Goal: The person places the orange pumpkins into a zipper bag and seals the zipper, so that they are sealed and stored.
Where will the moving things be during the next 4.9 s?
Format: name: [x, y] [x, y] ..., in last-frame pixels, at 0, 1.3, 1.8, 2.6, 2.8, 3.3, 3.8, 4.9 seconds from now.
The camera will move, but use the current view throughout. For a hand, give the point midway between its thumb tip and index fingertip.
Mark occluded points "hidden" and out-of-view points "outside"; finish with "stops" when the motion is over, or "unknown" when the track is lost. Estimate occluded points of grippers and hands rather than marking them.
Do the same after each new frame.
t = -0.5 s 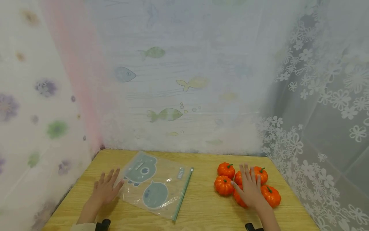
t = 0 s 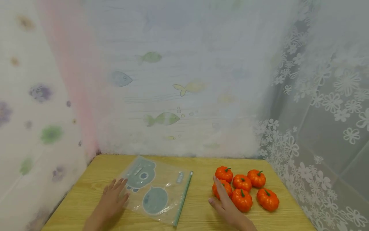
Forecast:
clear zipper bag with green seal: [150, 188] [150, 188] [147, 193] [147, 192] [148, 193] [150, 193] [151, 194] [156, 196]
left hand: [127, 186] [168, 189] [175, 189] [177, 187] [177, 188] [179, 185] [175, 179] [170, 175]
right hand: [210, 185] [191, 183] [186, 186] [177, 188] [177, 187] [179, 179] stops

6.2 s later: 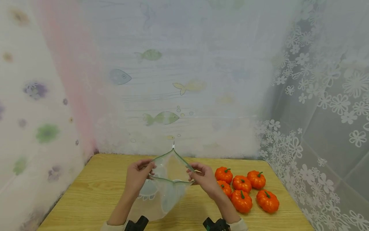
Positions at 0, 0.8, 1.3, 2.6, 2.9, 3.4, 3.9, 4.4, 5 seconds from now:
clear zipper bag with green seal: [160, 191] [160, 183] [160, 189] [162, 193] [160, 193] stops
left hand: [153, 162] [144, 161] [148, 166] [158, 168] [157, 168] [156, 169] stops
right hand: [186, 170] [192, 168] [190, 170] [192, 171] [203, 174] [229, 182] [240, 190] [240, 196] [239, 197]

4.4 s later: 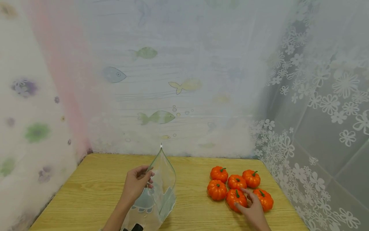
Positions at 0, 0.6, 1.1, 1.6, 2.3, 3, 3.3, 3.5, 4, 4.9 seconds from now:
small orange pumpkin: [236, 200] [236, 200] [236, 201] [235, 201] [230, 200] [209, 202] [196, 198] [190, 195] [180, 178] [166, 177]
right hand: [236, 195] [234, 196] [233, 196] [234, 197] [230, 196] [210, 196] [197, 195] [192, 193] [183, 177] [168, 174]

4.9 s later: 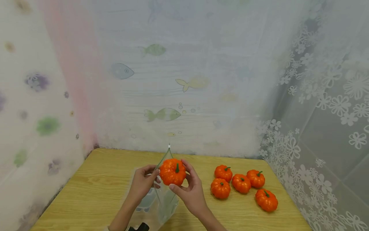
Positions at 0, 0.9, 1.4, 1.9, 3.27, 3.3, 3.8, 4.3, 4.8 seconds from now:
small orange pumpkin: [173, 172] [175, 178] [175, 179] [175, 179] [175, 180] [174, 180] [170, 185] [167, 187] [157, 191]
left hand: [159, 169] [161, 168] [161, 168] [161, 169] [163, 167] [163, 167] [163, 165] [160, 162] [157, 158]
right hand: [174, 170] [175, 176] [175, 176] [174, 177] [172, 179] [171, 179] [172, 176] [183, 170] [204, 177]

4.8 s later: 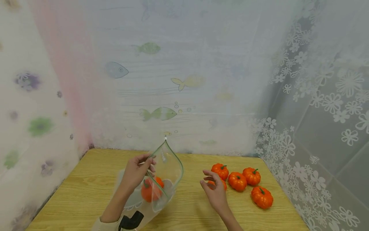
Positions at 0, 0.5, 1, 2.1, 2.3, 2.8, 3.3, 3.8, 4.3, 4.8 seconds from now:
clear zipper bag with green seal: [152, 187] [152, 183] [153, 179] stops
small orange pumpkin: [153, 189] [151, 191] [152, 188] [143, 196] stops
small orange pumpkin: [218, 185] [218, 185] [216, 186] [218, 187] [218, 186] [217, 182] [215, 182] [209, 185] [207, 186] [202, 186]
left hand: [153, 157] [150, 156] [150, 151] [148, 144] [148, 144] [146, 146] stops
right hand: [200, 175] [214, 178] [218, 182] [216, 183] [216, 182] [215, 180] [213, 181] [209, 183] [206, 183] [202, 183]

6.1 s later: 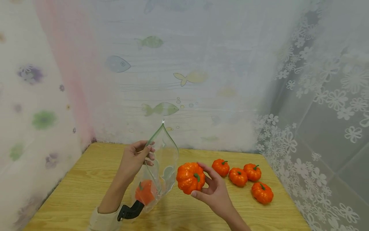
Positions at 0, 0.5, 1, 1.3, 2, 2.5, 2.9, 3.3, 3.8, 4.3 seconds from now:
small orange pumpkin: [146, 192] [146, 192] [146, 193] [145, 193] [145, 193] [143, 193] [139, 192] [139, 192] [136, 192] [136, 194]
small orange pumpkin: [190, 178] [183, 171] [173, 163] [163, 160] [166, 153] [169, 156] [168, 156] [167, 158] [166, 162] [167, 164]
right hand: [192, 176] [186, 169] [176, 161] [165, 158] [165, 151] [168, 154] [167, 154] [165, 155] [163, 158] [163, 160]

